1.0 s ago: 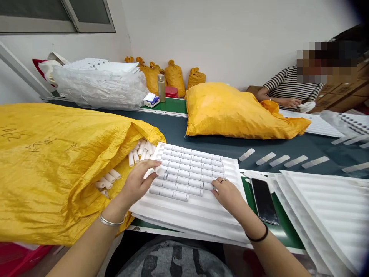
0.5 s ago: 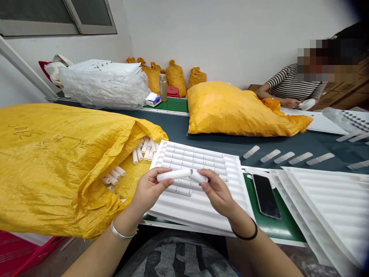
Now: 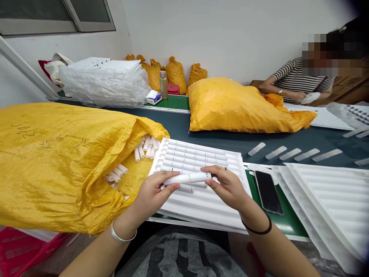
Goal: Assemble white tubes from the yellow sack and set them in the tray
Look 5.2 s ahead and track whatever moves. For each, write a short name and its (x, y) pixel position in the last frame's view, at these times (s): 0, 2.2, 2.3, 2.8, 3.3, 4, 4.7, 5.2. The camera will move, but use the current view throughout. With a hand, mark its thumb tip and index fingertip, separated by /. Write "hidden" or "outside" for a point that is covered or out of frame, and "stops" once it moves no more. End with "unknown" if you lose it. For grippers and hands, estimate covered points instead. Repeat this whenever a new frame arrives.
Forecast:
white tube body: (176, 179) (282, 150) stops
white printed tube cap: (200, 177) (293, 145) stops
white tube body: hidden hidden hidden (132, 168) (168, 176) (192, 182) (209, 166) (248, 147)
white printed tube cap: (186, 189) (186, 189) (186, 189) (188, 189) (194, 178) (209, 181) (218, 175) (254, 142)
left hand: (178, 185)/(180, 174) (126, 158)/(123, 157) (135, 159)/(130, 157) (139, 169)/(134, 154) (160, 178)/(158, 168) (172, 187)/(181, 178) (164, 180)/(167, 162) unknown
right hand: (206, 180)/(201, 170) (234, 158)/(238, 152) (220, 169)/(221, 162) (192, 192)/(188, 187) (195, 183)/(190, 173) (204, 181)/(199, 177) (203, 182)/(203, 177) (243, 152)/(246, 154)

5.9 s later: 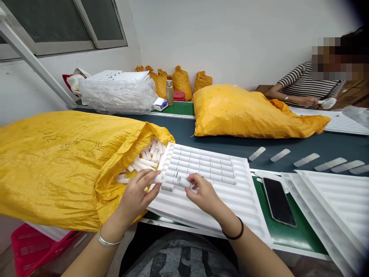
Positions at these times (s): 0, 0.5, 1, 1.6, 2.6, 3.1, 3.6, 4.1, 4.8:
white tube body: (157, 178) (176, 184) (182, 189) (194, 197) (267, 152) stops
white printed tube cap: (184, 182) (199, 183) (207, 188) (205, 195) (274, 147) stops
white tube body: hidden hidden hidden hidden (152, 168) (174, 178) (168, 179) (185, 178) (248, 144)
white printed tube cap: hidden hidden hidden hidden (210, 176) hidden (183, 176) (196, 173) (255, 142)
left hand: (158, 185)/(162, 172) (174, 194)/(176, 172) (172, 191)/(178, 180) (184, 201)/(188, 179) (153, 174)/(154, 168) (173, 187)/(174, 177) (174, 187)/(178, 177) (181, 192)/(190, 182) (141, 180)/(141, 181)
right hand: (186, 188)/(185, 183) (204, 188)/(199, 179) (210, 188)/(206, 179) (200, 194)/(199, 186) (214, 184)/(211, 182) (202, 187)/(200, 180) (202, 186)/(198, 177) (206, 186)/(200, 185) (242, 150)/(245, 148)

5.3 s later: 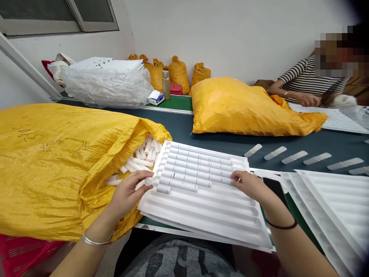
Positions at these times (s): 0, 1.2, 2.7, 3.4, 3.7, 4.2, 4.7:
white tube body: (151, 181) (168, 205) (278, 155) stops
white printed tube cap: (235, 180) (196, 190) (289, 149) stops
white tube body: hidden hidden hidden (125, 194) (107, 219) (121, 206) (168, 197)
white printed tube cap: (163, 189) (163, 189) (163, 189) (164, 185) (164, 192) (175, 188) (190, 190)
left hand: (149, 185)/(150, 175) (170, 203)/(172, 189) (133, 184)/(136, 179) (141, 192)/(143, 181) (150, 197)/(156, 181) (150, 193)/(152, 181) (153, 195)/(164, 191)
right hand: (235, 176)/(233, 175) (203, 198)/(195, 187) (240, 159)/(245, 158) (168, 189)/(165, 182) (175, 194)/(165, 185) (187, 187)/(184, 177) (195, 186)/(191, 184)

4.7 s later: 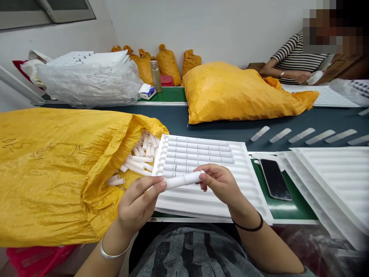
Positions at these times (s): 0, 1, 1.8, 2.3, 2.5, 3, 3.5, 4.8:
white tube body: (174, 182) (251, 132) (263, 136) stops
white printed tube cap: (194, 177) (256, 127) (272, 129) stops
white tube body: hidden hidden (146, 154) (161, 177) (165, 179) (165, 180) (167, 181) (172, 181)
white printed tube cap: hidden (226, 161) (231, 159) (192, 170) (191, 173) (190, 174) stops
left hand: (157, 189)/(167, 183) (146, 182)/(143, 170) (147, 160)/(152, 156) (160, 182)/(156, 173) (165, 185)/(164, 174) (166, 185)/(168, 174) (175, 188)/(176, 174) (173, 185)/(178, 174)
right hand: (197, 175)/(194, 174) (242, 136)/(246, 137) (231, 161)/(228, 156) (194, 176)/(191, 167) (197, 178)/(190, 169) (195, 177)/(191, 168) (195, 180)/(191, 170) (194, 176)/(188, 165)

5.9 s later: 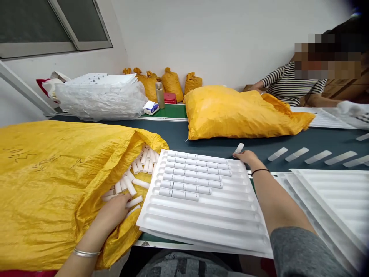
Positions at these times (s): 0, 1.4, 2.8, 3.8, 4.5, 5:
white tube body: (237, 152) (266, 163) stops
white printed tube cap: (241, 146) (280, 161) stops
white tube body: hidden (162, 212) (231, 156) stops
white printed tube cap: hidden (187, 204) (248, 148) stops
white tube body: hidden hidden hidden hidden (135, 182) (142, 215)
white printed tube cap: hidden hidden hidden hidden (222, 167) (173, 216)
right hand: (235, 154)/(242, 156) (196, 209)/(189, 199) (230, 147)/(233, 146) unknown

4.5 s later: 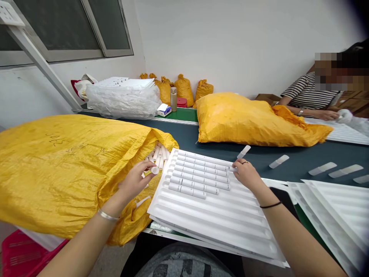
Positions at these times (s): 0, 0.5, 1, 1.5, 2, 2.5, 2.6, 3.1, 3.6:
white tube body: (154, 170) (168, 189) (173, 195) (178, 191) (182, 193) (230, 151) (230, 155) stops
white printed tube cap: (232, 168) (195, 189) (194, 190) (195, 187) (198, 191) (236, 146) (235, 149) (238, 150) (238, 150)
white tube body: hidden hidden hidden hidden hidden (144, 180) (142, 180) (158, 172) (168, 181)
white printed tube cap: hidden hidden hidden hidden hidden hidden hidden (232, 164) (209, 174)
left hand: (155, 173)/(156, 167) (170, 194)/(166, 184) (177, 200)/(179, 190) (180, 198)/(184, 185) (183, 200)/(185, 175) (140, 180)/(147, 179) (138, 182)/(146, 181) (161, 175)/(160, 168) (170, 185)/(171, 178)
right hand: (236, 171)/(233, 167) (198, 195)/(195, 186) (199, 192)/(195, 183) (199, 190)/(196, 184) (195, 201)/(191, 190) (227, 154)/(229, 153) (229, 156)/(233, 156) (233, 167)/(230, 163) (209, 174)/(207, 167)

